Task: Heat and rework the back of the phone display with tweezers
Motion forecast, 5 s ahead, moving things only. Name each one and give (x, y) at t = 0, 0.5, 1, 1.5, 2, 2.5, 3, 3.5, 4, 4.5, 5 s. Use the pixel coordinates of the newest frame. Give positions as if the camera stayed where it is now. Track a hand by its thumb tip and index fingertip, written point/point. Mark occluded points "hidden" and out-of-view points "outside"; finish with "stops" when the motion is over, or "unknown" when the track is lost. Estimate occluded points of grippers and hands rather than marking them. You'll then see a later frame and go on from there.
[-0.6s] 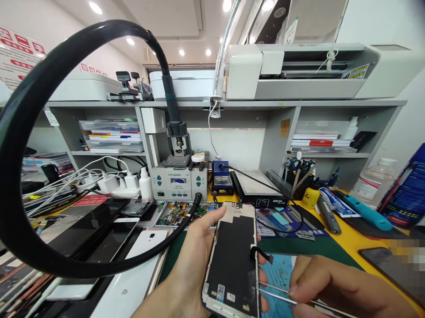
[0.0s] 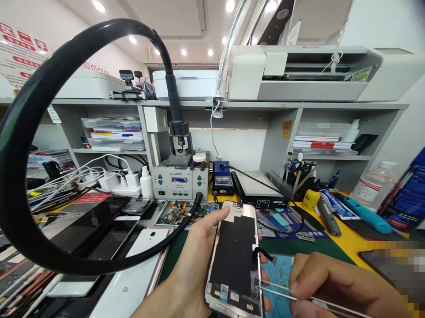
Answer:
phone display panel: (236, 260) (238, 249) (239, 249) (232, 239) (246, 248) (249, 246) (252, 244) (250, 243) (239, 239) (244, 282) (268, 306)
metal tweezers: hidden hidden (340, 276) (333, 265) (343, 258) (345, 258) (344, 258) (344, 257) (357, 234) (365, 234) (334, 228)
left hand: (227, 207)/(257, 243) (226, 206)/(251, 229) (230, 212)/(256, 231) (227, 218)/(245, 213) (248, 238)/(239, 206) unknown

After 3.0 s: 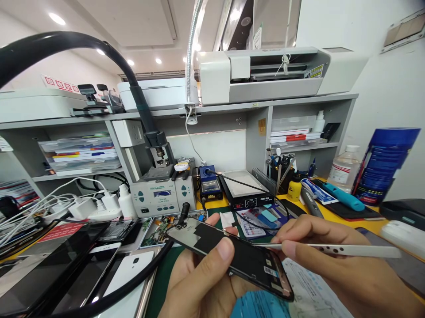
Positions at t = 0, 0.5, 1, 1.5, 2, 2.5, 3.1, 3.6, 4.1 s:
phone display panel: (232, 255) (233, 254) (224, 250) (233, 296) (260, 317) stops
metal tweezers: (322, 249) (322, 248) (330, 222) (336, 221) (312, 220) (303, 219) (300, 220) (297, 221) (292, 221)
left hand: (225, 241)/(224, 218) (218, 241)/(217, 221) (207, 237)/(210, 217) (212, 281)/(212, 276) (227, 307)/(217, 315) (161, 187)/(153, 196) (146, 201)/(141, 190) (142, 204)/(138, 192) (137, 195)/(135, 186)
right hand: (282, 239)/(285, 248) (280, 238)/(282, 250) (289, 205)/(284, 216) (294, 203)/(290, 214) (278, 209)/(278, 219) (273, 213)/(271, 221) (269, 215)/(263, 222) (267, 217)/(262, 226) (266, 218)/(261, 223)

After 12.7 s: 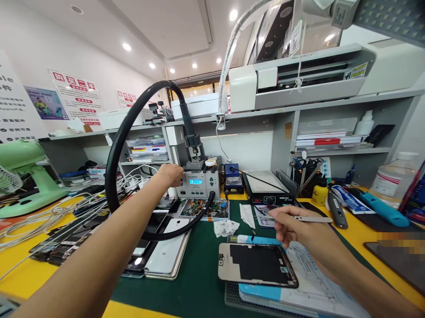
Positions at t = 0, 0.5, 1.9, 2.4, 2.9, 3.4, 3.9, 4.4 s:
hot air gun handpiece with black hose: (189, 127) (189, 127) (189, 127) (189, 127) (189, 127) (189, 127) (173, 105) (204, 155)
right hand: (269, 207)/(272, 224) (268, 208)/(271, 222) (269, 207)/(273, 224) (270, 207)/(271, 221) (273, 205)/(277, 221) (270, 207)/(274, 219) (276, 202)/(277, 215) (287, 217)/(289, 222)

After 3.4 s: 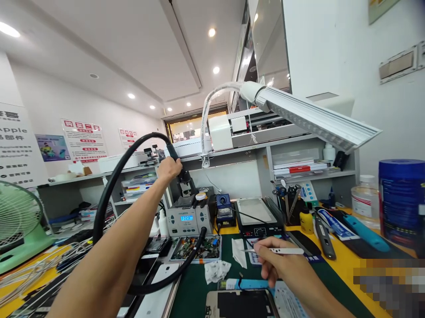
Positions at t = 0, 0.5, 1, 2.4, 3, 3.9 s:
metal tweezers: (276, 251) (279, 247) (284, 254) (283, 275) stops
hot air gun handpiece with black hose: (178, 166) (163, 152) (180, 203) (195, 225) (198, 226) (200, 228)
left hand: (180, 161)/(174, 159) (166, 148)/(160, 145) (179, 201)/(182, 199) (201, 235)/(205, 223) (204, 236)/(208, 223) (207, 239)/(210, 226)
right hand: (250, 243)/(255, 255) (256, 237)/(258, 251) (266, 252)/(269, 258) (269, 280)/(275, 285) stops

